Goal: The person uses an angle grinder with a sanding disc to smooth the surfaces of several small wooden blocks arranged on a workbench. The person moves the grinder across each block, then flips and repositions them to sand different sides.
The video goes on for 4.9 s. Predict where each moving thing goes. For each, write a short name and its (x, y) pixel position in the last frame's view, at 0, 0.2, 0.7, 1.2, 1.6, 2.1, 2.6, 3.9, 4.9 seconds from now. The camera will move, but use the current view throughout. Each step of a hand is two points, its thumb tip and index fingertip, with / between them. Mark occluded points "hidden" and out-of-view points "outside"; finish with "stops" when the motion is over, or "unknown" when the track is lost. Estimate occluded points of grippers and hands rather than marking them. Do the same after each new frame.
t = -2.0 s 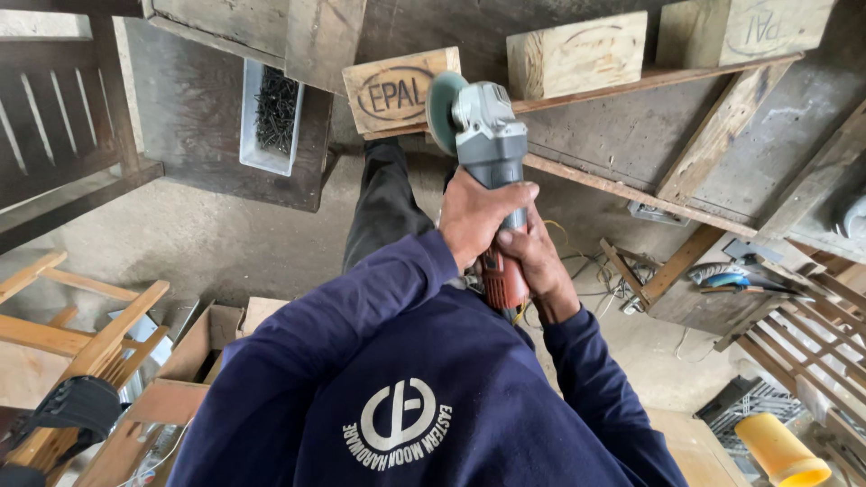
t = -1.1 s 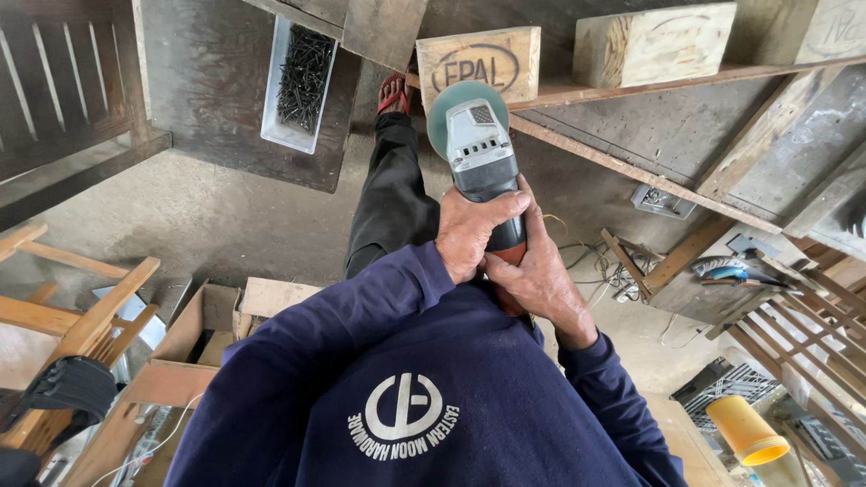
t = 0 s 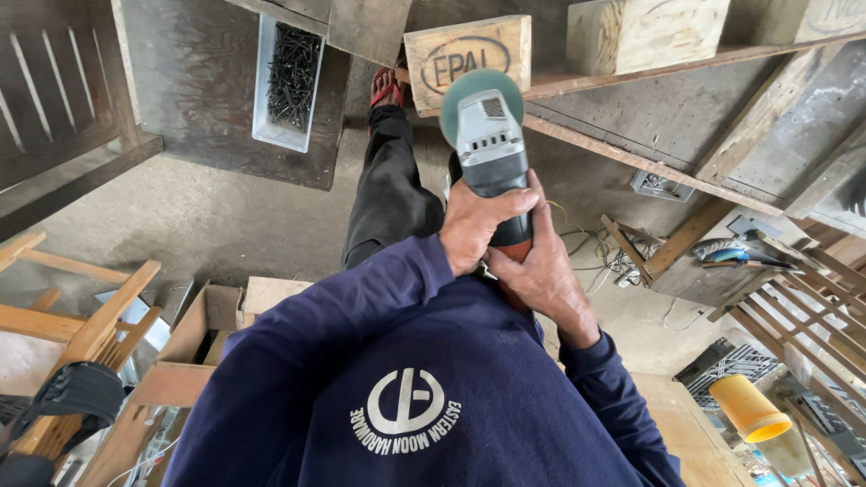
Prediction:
angle grinder with green sanding disc: (492, 165) (479, 167) (525, 163) (516, 150) (504, 142) (547, 139) (529, 133) stops
left hand: (528, 194)/(527, 180) (515, 196)/(514, 183) (560, 197)/(556, 179) (550, 182)/(549, 165) (540, 175)/(540, 162) (580, 174)/(578, 164) (564, 173)/(563, 163) (566, 177)/(567, 171) (567, 169)/(566, 164)
right hand: (488, 249)/(535, 169) (482, 253)/(526, 170) (513, 245)/(565, 171) (507, 237)/(560, 158) (498, 232)/(549, 150) (526, 229)/(580, 154) (515, 234)/(565, 158) (516, 235)/(559, 168) (521, 231)/(560, 168)

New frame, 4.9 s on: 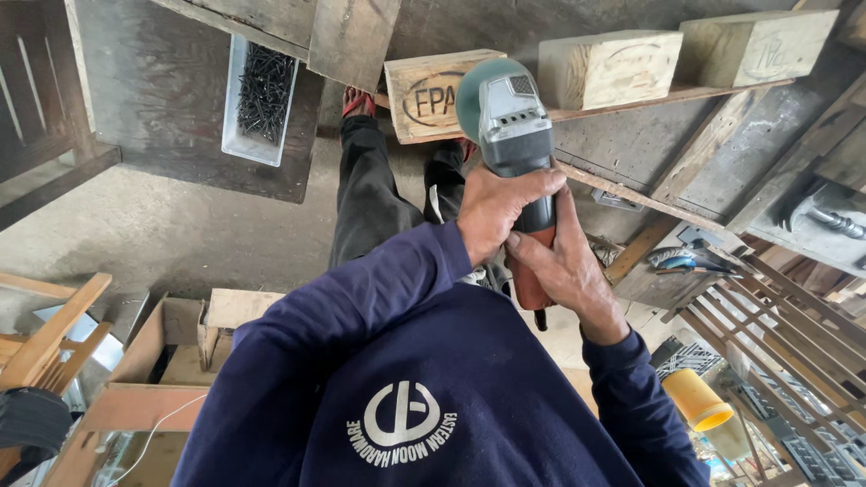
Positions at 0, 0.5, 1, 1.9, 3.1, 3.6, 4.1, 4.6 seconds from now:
angle grinder with green sanding disc: (516, 146) (506, 169) (493, 148) (507, 162) (475, 165) (501, 164) (462, 178) (513, 172)
left hand: (555, 187)/(552, 181) (543, 186)/(542, 178) (534, 188)/(532, 177) (548, 194)/(545, 183) (513, 190)/(516, 176) (536, 193)/(537, 176) (497, 204)/(499, 186) (546, 200)/(546, 183)
right hand: (513, 243)/(544, 184) (504, 247)/(536, 180) (497, 245)/(524, 184) (510, 250)/(538, 192) (483, 246)/(519, 164) (499, 247)/(540, 168) (468, 255)/(504, 173) (503, 251)/(546, 175)

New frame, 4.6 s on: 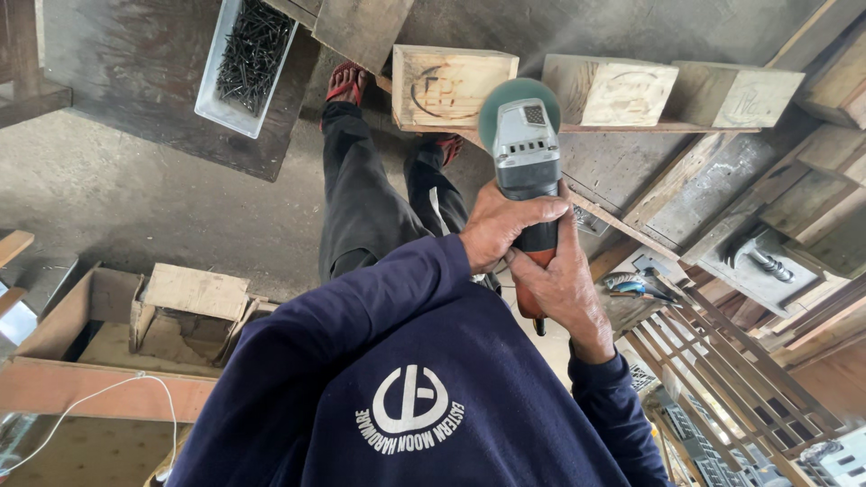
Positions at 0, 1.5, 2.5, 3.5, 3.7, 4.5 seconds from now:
angle grinder with green sanding disc: (528, 172) (479, 172) (477, 155) (453, 177) (450, 153) (459, 180)
left hand: (559, 205)/(558, 188) (517, 206)/(519, 189) (513, 190)/(512, 179) (491, 188)/(491, 173) (488, 198)/(487, 184) (497, 197)/(496, 182)
right hand: (508, 251)/(560, 180) (480, 256)/(525, 176) (471, 242)/(503, 185) (456, 250)/(493, 173) (456, 253)/(491, 179) (463, 256)/(496, 175)

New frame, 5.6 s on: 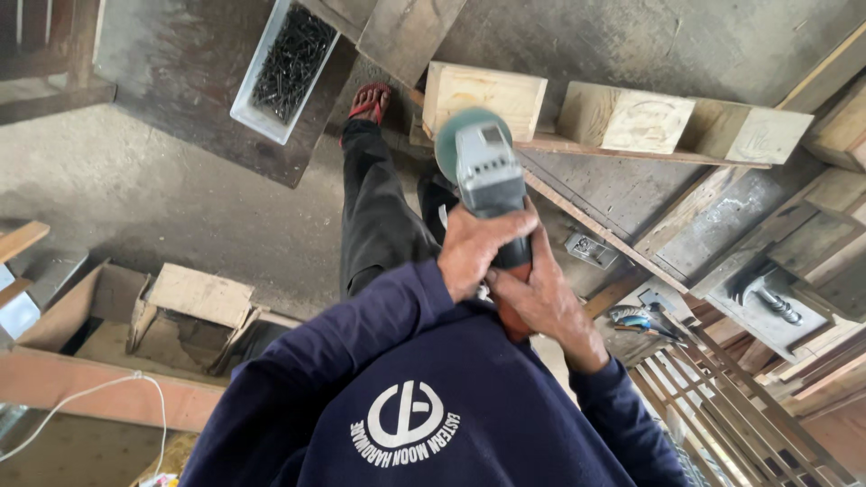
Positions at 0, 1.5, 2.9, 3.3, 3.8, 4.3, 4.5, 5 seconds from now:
angle grinder with green sanding disc: (491, 189) (504, 195) (623, 221) (677, 228) (728, 244) (776, 250) (773, 246) (786, 226)
left hand: (530, 223)/(529, 212) (539, 226)/(535, 211) (639, 263)/(631, 246) (703, 262)/(689, 249) (758, 277)/(739, 266) (795, 284)/(781, 269) (790, 279)/(777, 267) (803, 265)/(784, 256)
right hand: (494, 272)/(528, 207) (496, 273)/(546, 203) (581, 289)/(634, 240) (647, 297)/(681, 244) (711, 316)/(725, 253) (744, 314)/(791, 264) (742, 311)/(779, 261) (760, 297)/(776, 255)

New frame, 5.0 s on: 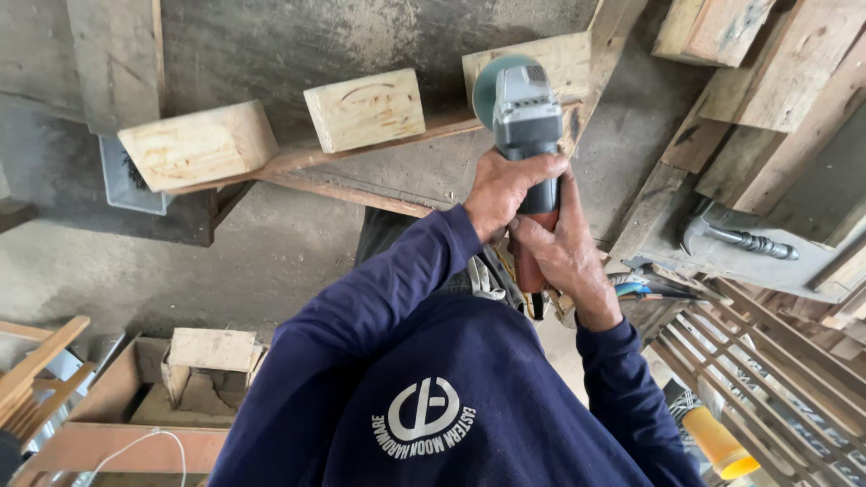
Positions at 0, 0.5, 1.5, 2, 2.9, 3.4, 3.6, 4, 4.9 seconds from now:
angle grinder with green sanding disc: (528, 133) (505, 132) (532, 130) (568, 130) (598, 147) (638, 142) (639, 162) (653, 123) (653, 107)
left hand: (558, 171)/(556, 165) (536, 156)/(533, 152) (563, 156)/(561, 150) (600, 153)/(595, 150) (630, 176)/(622, 169) (664, 185)/(651, 179) (673, 182)/(662, 177) (686, 161)/(673, 157) (694, 129)/(681, 125)
right hand: (518, 226)/(553, 167) (486, 205)/(531, 160) (514, 207)/(564, 148) (556, 206)/(595, 143) (580, 223)/(619, 165) (611, 226)/(650, 173) (622, 225)/(658, 174) (638, 208)/(664, 156) (638, 185)/(673, 127)

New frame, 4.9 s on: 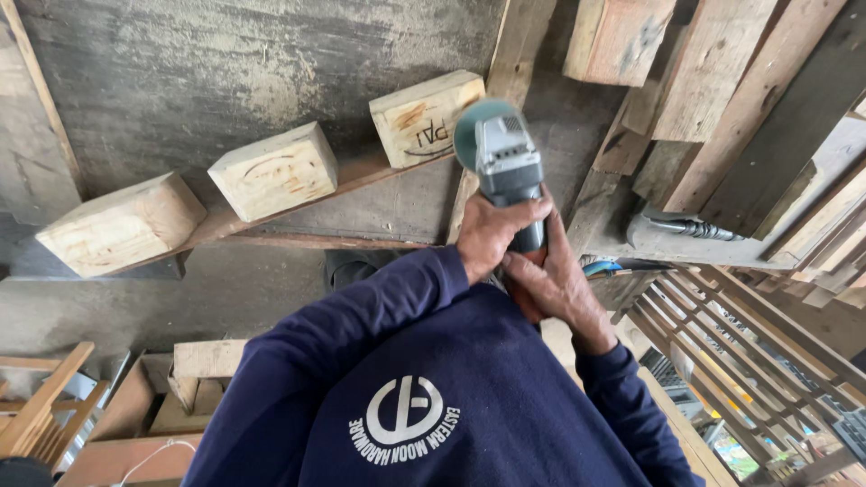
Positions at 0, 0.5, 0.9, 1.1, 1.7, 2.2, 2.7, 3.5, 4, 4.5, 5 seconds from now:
angle grinder with green sanding disc: (510, 176) (517, 177) (507, 182) (507, 167) (506, 170) (514, 194) (515, 189) (524, 219) (517, 223) (529, 200) (532, 203)
left hand: (544, 203)/(541, 192) (549, 216)/(546, 204) (545, 207)/(542, 196) (542, 213)/(540, 202) (540, 212)/(537, 203) (549, 214)/(546, 204) (538, 222)/(536, 210) (554, 250)/(545, 227) (549, 254)/(545, 237) (554, 237)/(551, 216) (564, 234)/(562, 214)
right hand: (504, 258)/(542, 187) (515, 267)/(550, 190) (511, 262)/(544, 185) (510, 268)/(543, 191) (507, 266)/(538, 192) (512, 267)/(548, 192) (499, 268)/(542, 200) (515, 290)/(558, 220) (510, 297)/(558, 224) (514, 280)/(566, 208) (522, 275)/(573, 206)

